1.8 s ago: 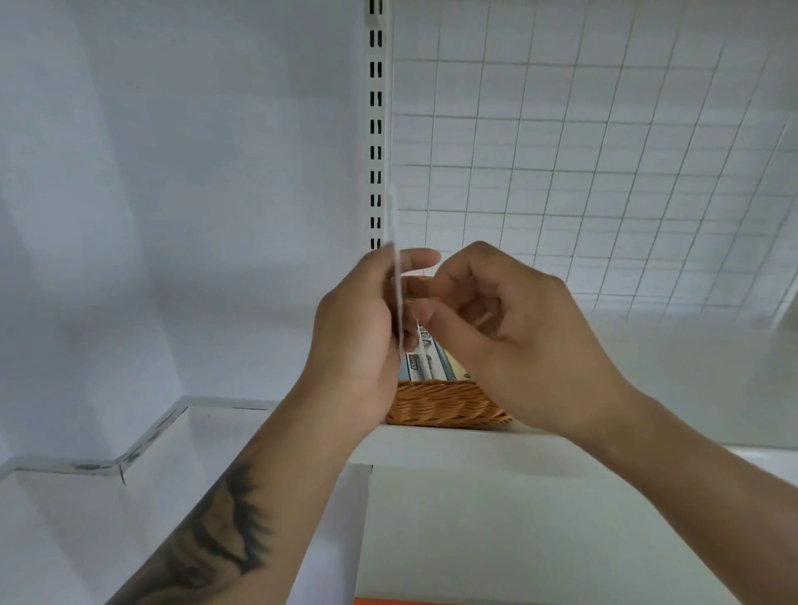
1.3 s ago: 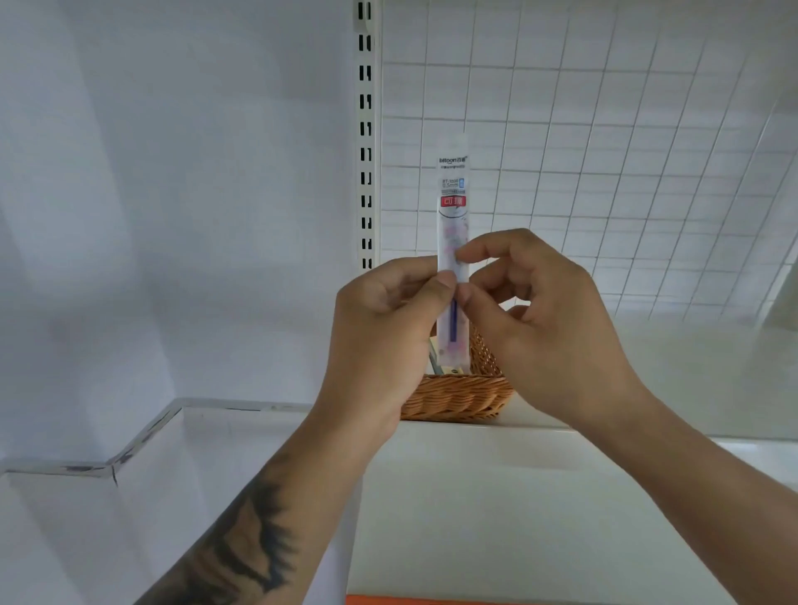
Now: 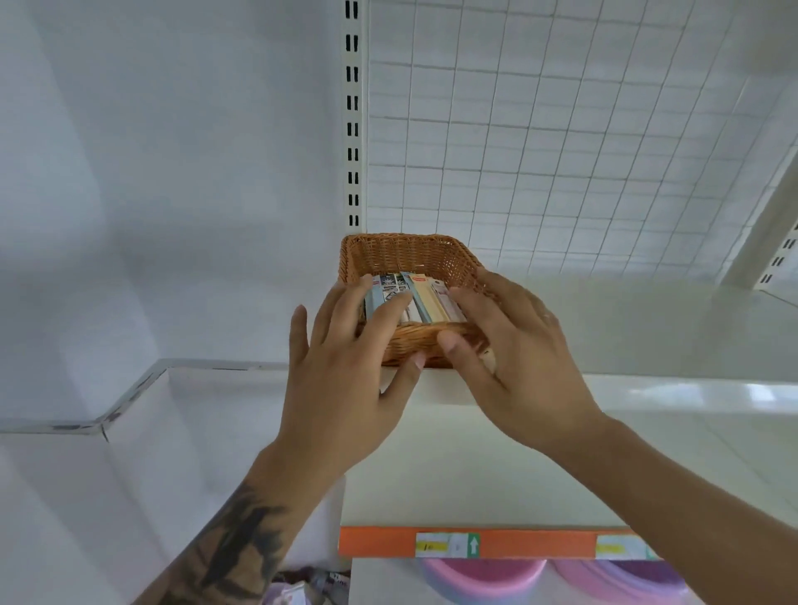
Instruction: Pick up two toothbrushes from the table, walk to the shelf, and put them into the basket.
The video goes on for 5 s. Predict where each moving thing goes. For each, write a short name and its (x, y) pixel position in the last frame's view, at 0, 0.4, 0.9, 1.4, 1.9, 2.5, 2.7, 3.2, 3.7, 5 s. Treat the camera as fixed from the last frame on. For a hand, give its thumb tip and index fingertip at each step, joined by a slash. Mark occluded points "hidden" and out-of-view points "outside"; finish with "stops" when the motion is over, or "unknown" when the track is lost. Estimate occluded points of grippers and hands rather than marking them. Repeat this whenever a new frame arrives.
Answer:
left hand: (418, 356)/(398, 300) outside/(387, 508) unknown
right hand: (451, 331)/(456, 294) (465, 585)/(448, 496) unknown

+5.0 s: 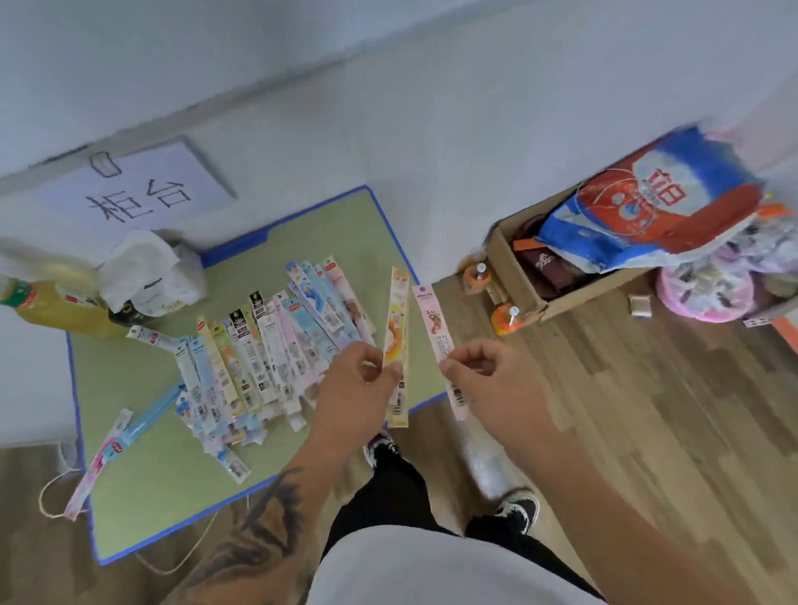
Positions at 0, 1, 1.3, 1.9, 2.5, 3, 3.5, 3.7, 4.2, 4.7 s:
pink pack with brown footprint: (440, 349) outside outside outside outside outside outside hidden hidden hidden
orange cartoon sheep pack: (397, 347) outside outside outside outside outside outside outside hidden hidden
left hand: (398, 361)/(387, 367) outside outside outside outside outside outside unknown
right hand: (443, 361)/(448, 362) outside outside outside outside outside outside unknown

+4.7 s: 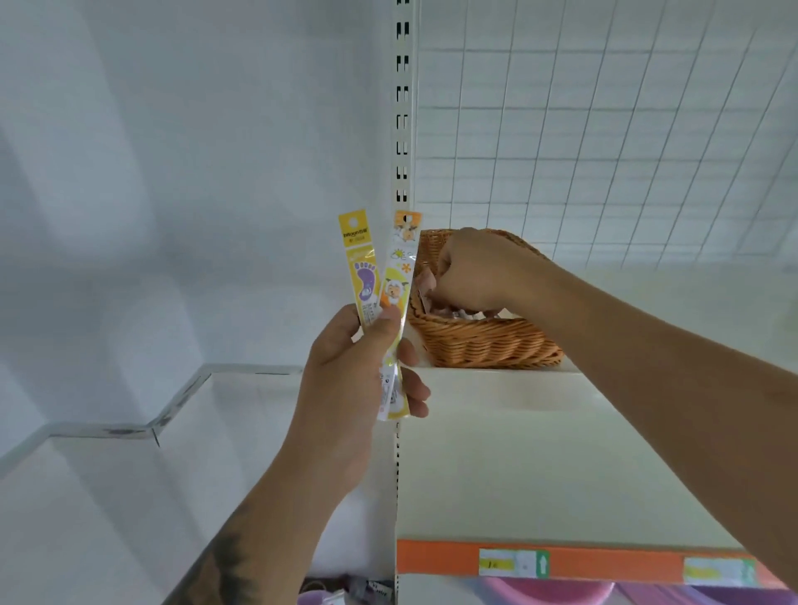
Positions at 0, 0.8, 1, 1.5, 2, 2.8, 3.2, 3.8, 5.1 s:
orange cartoon sheep pack: (397, 312) (474, 280) (504, 262) (460, 229) (448, 300) (442, 298) (439, 296) (439, 296) hidden
yellow pack with purple footprint: (372, 306) (441, 253) (446, 255) (414, 270) (389, 264) (434, 246) (449, 266) (462, 297) hidden
left hand: (393, 311)/(404, 321) (476, 290)/(513, 280) (491, 288)/(511, 265) (433, 282)/(454, 306) (407, 267)/(437, 312) (419, 299)/(453, 304) (424, 406)/(415, 350) (429, 414)/(411, 353) unknown
right hand: (441, 286)/(449, 293) (476, 295)/(489, 271) (506, 304)/(516, 275) (478, 238)/(460, 222) (455, 280)/(450, 281) (440, 302)/(437, 283) (450, 270)/(448, 261) (459, 293)/(452, 297) unknown

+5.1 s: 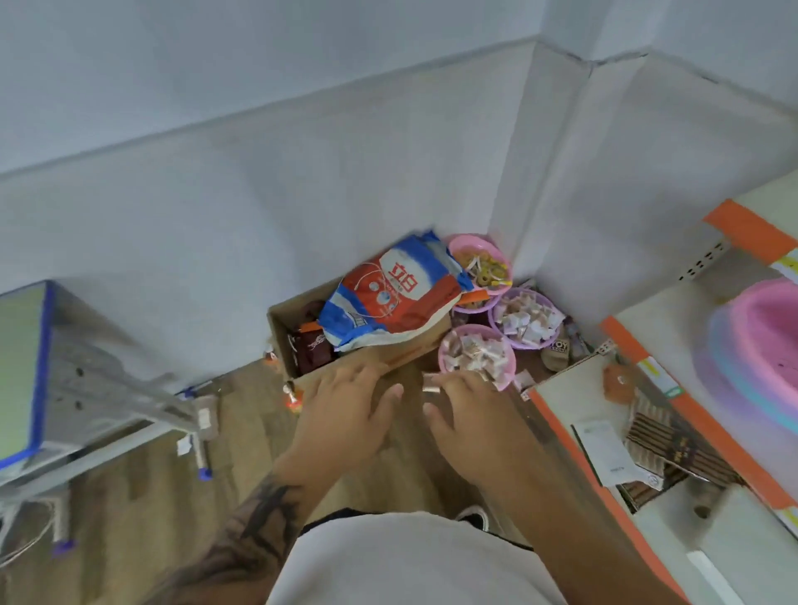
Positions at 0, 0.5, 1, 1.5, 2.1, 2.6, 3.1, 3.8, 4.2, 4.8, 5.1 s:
left hand: (396, 385)/(389, 366) (83, 534)/(100, 506) outside outside outside outside outside outside outside outside outside
right hand: (425, 397)/(429, 372) (140, 527)/(159, 487) outside outside outside outside outside outside outside outside outside

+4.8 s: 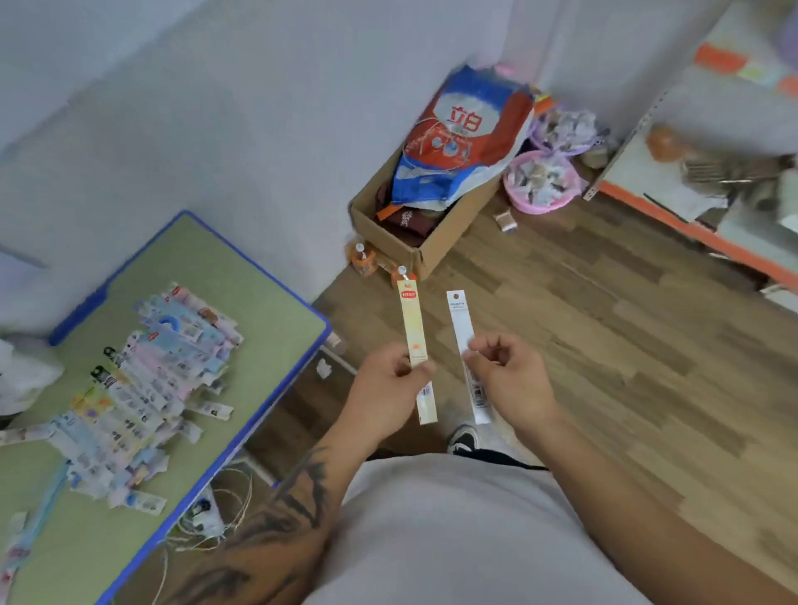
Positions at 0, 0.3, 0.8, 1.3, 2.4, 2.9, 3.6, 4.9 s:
cream pack with red logo: (416, 349) (530, 344) (675, 247) (793, 128) outside outside outside outside
white pack with barcode: (469, 355) (576, 357) (746, 271) outside outside outside outside outside
left hand: (431, 359)/(432, 358) (546, 357)/(552, 353) (695, 250)/(691, 264) outside outside outside outside outside
right hand: (468, 352)/(469, 350) (577, 353)/(579, 350) (750, 275)/(757, 268) outside outside outside outside outside

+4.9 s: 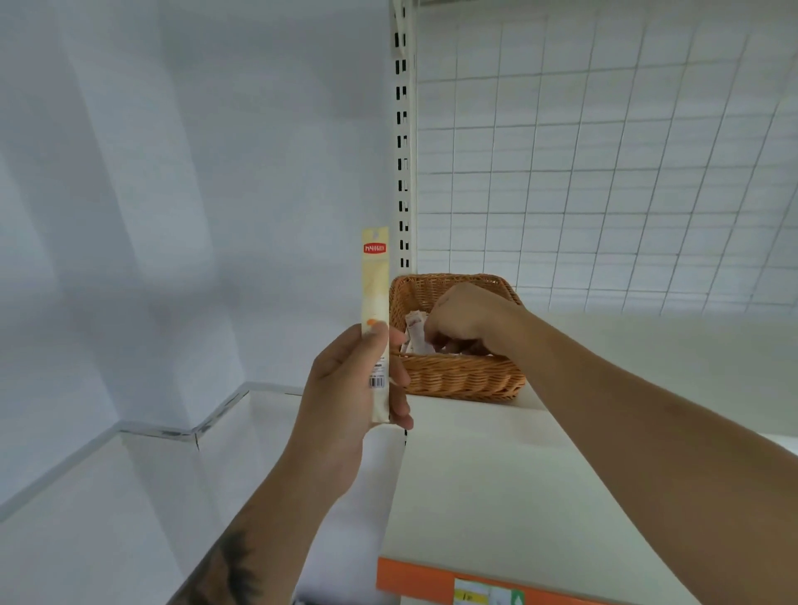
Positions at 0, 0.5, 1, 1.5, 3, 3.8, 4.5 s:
cream pack with red logo: (375, 324) (394, 310) (409, 276) (424, 329) hidden hidden hidden
left hand: (382, 328)/(405, 340) (385, 339)/(409, 340) (393, 329)/(418, 335) (415, 461)/(396, 392) unknown
right hand: (434, 338)/(432, 344) (441, 311)/(437, 312) (436, 313)/(436, 297) (449, 328)/(449, 327) unknown

